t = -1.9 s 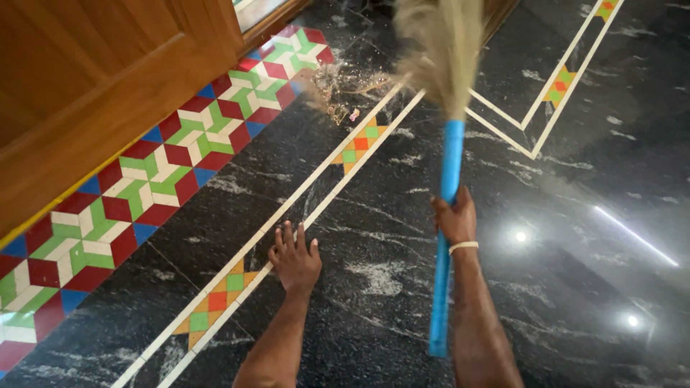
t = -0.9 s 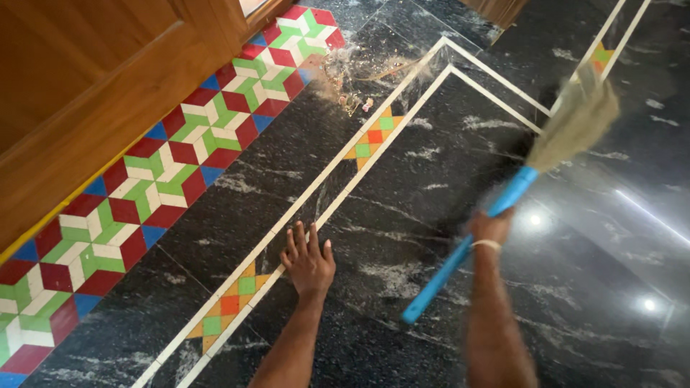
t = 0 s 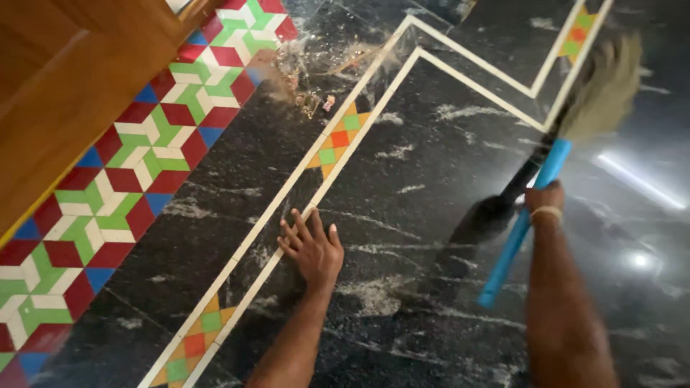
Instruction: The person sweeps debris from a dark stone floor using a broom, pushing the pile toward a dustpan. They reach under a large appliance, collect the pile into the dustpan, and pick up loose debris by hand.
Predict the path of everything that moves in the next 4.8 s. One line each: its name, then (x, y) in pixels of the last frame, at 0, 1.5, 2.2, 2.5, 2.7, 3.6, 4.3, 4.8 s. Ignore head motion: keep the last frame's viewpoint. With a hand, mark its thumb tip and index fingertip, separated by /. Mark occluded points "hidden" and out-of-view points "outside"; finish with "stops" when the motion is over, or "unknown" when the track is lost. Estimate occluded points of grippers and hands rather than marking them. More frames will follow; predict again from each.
grass broom with blue handle: (553, 162) (439, 119) (443, 112) (493, 151) (498, 164) (448, 195) (464, 127) (431, 130)
left hand: (334, 227)/(313, 210) (336, 222)/(317, 204) (335, 218)/(316, 201) (337, 220)/(320, 201) (339, 222)/(322, 203) (340, 200)/(330, 188) (305, 239)/(272, 232) (314, 239)/(280, 233)
right hand: (533, 186)/(549, 182) (441, 171)/(458, 140) (454, 165)/(463, 127) (499, 214)/(518, 175) (499, 230)/(521, 193) (455, 270)/(474, 234) (468, 187)/(490, 147) (444, 207)/(459, 174)

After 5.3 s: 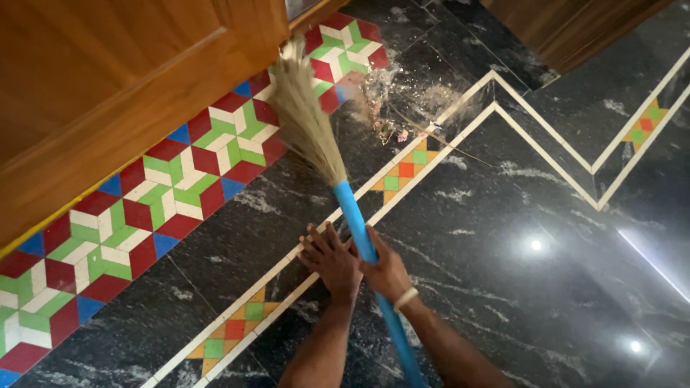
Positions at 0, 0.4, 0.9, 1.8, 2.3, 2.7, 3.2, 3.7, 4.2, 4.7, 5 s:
grass broom with blue handle: (348, 203) (356, 181) (357, 144) (362, 127) (363, 124) (373, 135) (396, 133) (500, 144) (504, 153) (559, 224) (568, 253)
left hand: (356, 241)/(327, 225) (350, 242)/(326, 227) (366, 247)/(330, 229) (368, 244)/(331, 230) (364, 242)/(331, 229) (367, 244)/(332, 230) (369, 251)/(333, 233) (367, 249)/(333, 233) (358, 249)/(326, 234) (359, 246)/(324, 227) (360, 239)/(335, 230)
right hand: (360, 264)/(373, 223) (353, 249)/(375, 209) (347, 202)/(373, 167) (343, 174)/(373, 141) (341, 179)/(370, 148) (352, 187)/(382, 157) (374, 179)/(404, 151) (499, 185)/(503, 164) (514, 197)/(512, 175) (549, 293)/(568, 252) (555, 330)/(574, 280)

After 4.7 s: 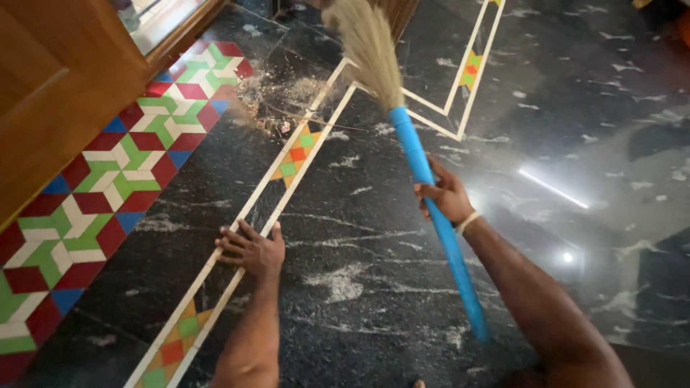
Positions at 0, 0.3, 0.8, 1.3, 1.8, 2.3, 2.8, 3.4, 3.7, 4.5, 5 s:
grass broom with blue handle: (408, 135) (417, 152) (514, 217) (468, 222) (439, 217) (487, 217) (495, 212) (515, 206) (511, 220) (536, 234) (565, 243)
left hand: (276, 225)/(237, 220) (276, 219)/(253, 222) (372, 245)/(370, 237) (405, 279)/(409, 279) (407, 277)/(409, 275) (437, 282)/(444, 275) (514, 317)/(499, 292) (538, 282)/(494, 276) (556, 304)/(518, 282) (567, 321)/(549, 305) (601, 340)/(569, 311)
right hand: (418, 189)/(424, 155) (429, 213)/(431, 172) (494, 235)/(504, 225) (466, 268)/(479, 240) (447, 265)/(457, 229) (506, 286)/(518, 242) (507, 282)/(521, 235) (521, 274)/(534, 233) (529, 286)/(539, 244) (551, 298)/(556, 262) (572, 304)/(592, 274)

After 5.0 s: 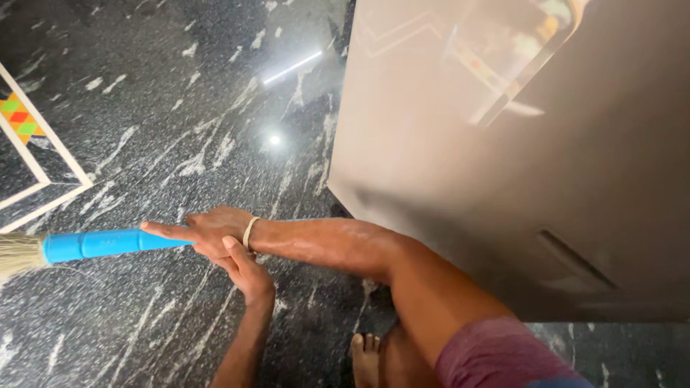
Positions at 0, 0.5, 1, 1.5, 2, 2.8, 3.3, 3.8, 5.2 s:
grass broom with blue handle: (75, 246) (95, 245) (118, 219) (122, 236) (125, 222) (110, 227) (114, 235) (127, 230) (142, 209)
left hand: (227, 245)/(210, 238) (229, 243)/(219, 232) (201, 216)/(168, 223) (178, 223)/(172, 227) (170, 221)/(154, 221) (148, 222)/(141, 223) (145, 230)/(138, 230) (156, 231)/(145, 228) (170, 223)/(153, 211)
right hand: (180, 253)/(143, 226) (188, 244)/(153, 231) (209, 231)/(176, 217) (213, 237)/(180, 223) (212, 228)/(217, 212) (238, 241)/(232, 228) (237, 255)/(230, 243) (233, 267)/(230, 256) (236, 265)/(236, 257)

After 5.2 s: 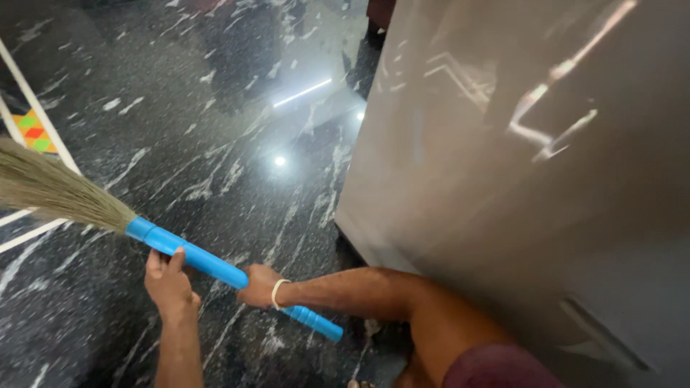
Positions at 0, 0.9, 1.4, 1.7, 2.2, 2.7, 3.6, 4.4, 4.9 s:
grass broom with blue handle: (154, 236) (277, 198) (271, 173) (265, 199) (207, 240) (103, 311) (120, 305) (96, 316) (87, 310)
left hand: (180, 250)/(164, 237) (262, 260)/(245, 249) (246, 267)/(230, 258) (239, 272)/(222, 266) (197, 298)/(173, 292) outside outside outside outside
right hand: (243, 295)/(242, 286) (282, 255)/(285, 259) (281, 234)/(284, 234) (279, 257)/(282, 258) (244, 301)/(248, 299) (171, 367)/(178, 364) (165, 361)/(171, 339) (150, 379)/(164, 354) outside

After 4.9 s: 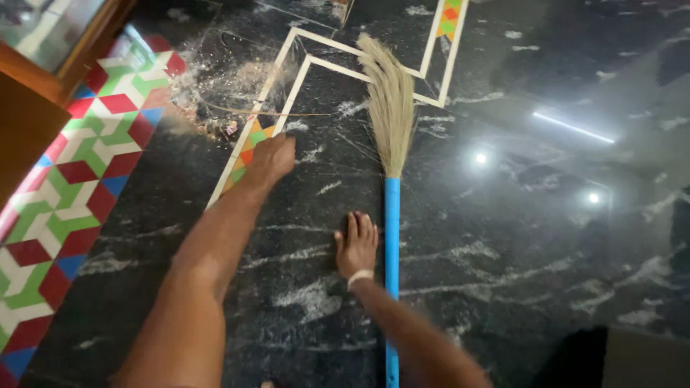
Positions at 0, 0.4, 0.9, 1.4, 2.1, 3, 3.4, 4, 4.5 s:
thin loose broom straw: (267, 113) (271, 98) (263, 105) (320, 176) (343, 174) (346, 189) (356, 203) (351, 216) (359, 214)
left hand: (288, 150)/(289, 147) (309, 97)/(307, 90) (319, 116)/(318, 111) (362, 216)/(360, 209) (345, 246)/(344, 242) (344, 213)/(345, 206) (338, 223)/(339, 226) (340, 241)/(335, 244) (353, 245)/(354, 239)
right hand: (337, 232)/(352, 212) (338, 228)/(354, 209) (340, 227)/(356, 208) (363, 214)/(377, 187) (353, 228)/(350, 222) (345, 237)/(345, 237) (367, 222)/(365, 223) (360, 222)/(356, 220) (363, 221)/(360, 219)

